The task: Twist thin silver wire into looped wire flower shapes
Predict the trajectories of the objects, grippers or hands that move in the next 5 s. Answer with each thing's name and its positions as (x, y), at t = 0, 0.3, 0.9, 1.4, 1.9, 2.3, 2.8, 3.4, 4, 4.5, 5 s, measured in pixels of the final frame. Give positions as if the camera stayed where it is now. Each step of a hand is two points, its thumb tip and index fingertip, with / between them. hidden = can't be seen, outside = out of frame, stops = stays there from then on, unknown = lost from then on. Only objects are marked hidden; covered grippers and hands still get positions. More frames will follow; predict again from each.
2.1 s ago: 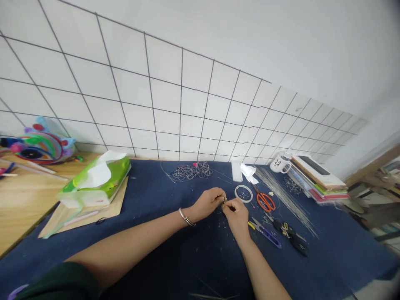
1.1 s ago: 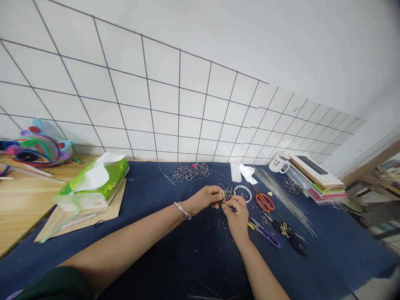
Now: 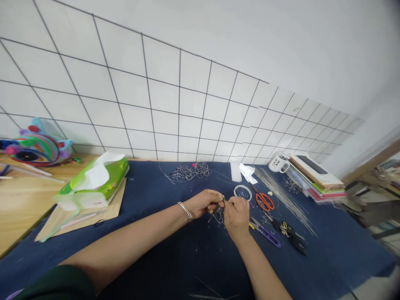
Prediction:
looped silver wire flower piece: (219, 213) (219, 213) (223, 210) (223, 207) (225, 206) (226, 207) (225, 210) (225, 208) (226, 208) (225, 206) (227, 210)

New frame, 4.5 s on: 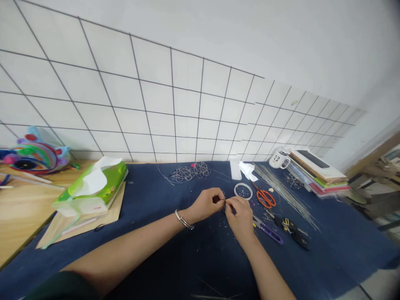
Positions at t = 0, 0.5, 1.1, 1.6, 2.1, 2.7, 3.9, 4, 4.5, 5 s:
looped silver wire flower piece: (224, 205) (226, 209) (224, 208) (225, 210) (226, 206) (226, 211) (225, 214) (225, 214) (224, 214) (222, 214)

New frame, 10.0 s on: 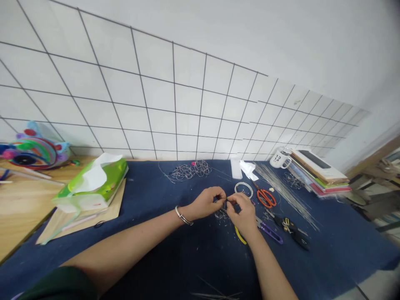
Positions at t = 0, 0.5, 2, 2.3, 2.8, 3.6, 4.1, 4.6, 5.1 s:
looped silver wire flower piece: (223, 212) (221, 213) (221, 211) (216, 216) (214, 213) (218, 211) (221, 206) (225, 211) (225, 207)
left hand: (222, 201)/(223, 203) (226, 201)/(226, 203) (220, 201)/(221, 205) (219, 202)/(220, 206) (219, 199)/(220, 203) (222, 198)/(222, 201) (222, 188)/(224, 190) (224, 202)/(227, 201) (223, 196)/(225, 196)

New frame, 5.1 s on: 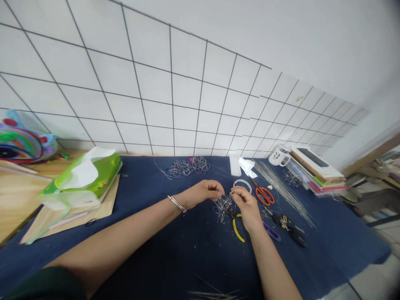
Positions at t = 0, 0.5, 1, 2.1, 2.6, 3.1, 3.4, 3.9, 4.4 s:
looped silver wire flower piece: (224, 206) (225, 198) (223, 191) (224, 188) stops
left hand: (222, 195)/(224, 195) (220, 185)/(220, 186) (218, 181)/(217, 183) (216, 184)/(219, 178) (221, 189)/(218, 186) (219, 190)/(220, 189) (218, 188)/(219, 188) (218, 187)/(217, 189) (218, 184)/(216, 190)
right hand: (235, 194)/(233, 195) (240, 192)/(239, 189) (225, 201)/(227, 195) (233, 197)/(232, 189) (234, 197)/(233, 188) (234, 198)/(233, 189) (235, 197)/(236, 188) stops

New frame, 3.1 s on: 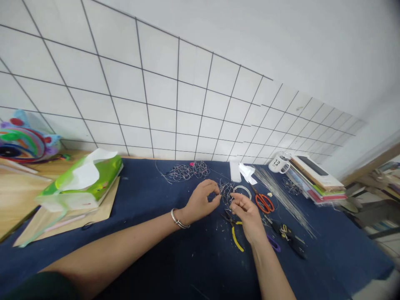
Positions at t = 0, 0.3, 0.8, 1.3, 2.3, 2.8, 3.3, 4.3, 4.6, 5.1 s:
looped silver wire flower piece: (226, 194) (226, 191) (227, 191) (226, 192) (228, 192) (228, 194) (227, 196) (225, 202) (221, 203) (221, 203)
left hand: (219, 196)/(220, 196) (218, 194)/(219, 195) (219, 194)/(218, 196) (219, 190)/(216, 196) (221, 192)/(218, 197) (221, 192)/(218, 197) (222, 194)/(219, 199) (215, 204)/(212, 206) (211, 203)/(208, 205) (214, 205)/(211, 206)
right hand: (234, 205)/(233, 195) (235, 204)/(236, 194) (237, 203)/(238, 194) (237, 203)/(237, 195) (239, 202)/(238, 197) (240, 203)/(235, 196) (237, 206)/(234, 202) (241, 205)/(238, 203) (239, 205)/(234, 204) (234, 206)/(229, 203)

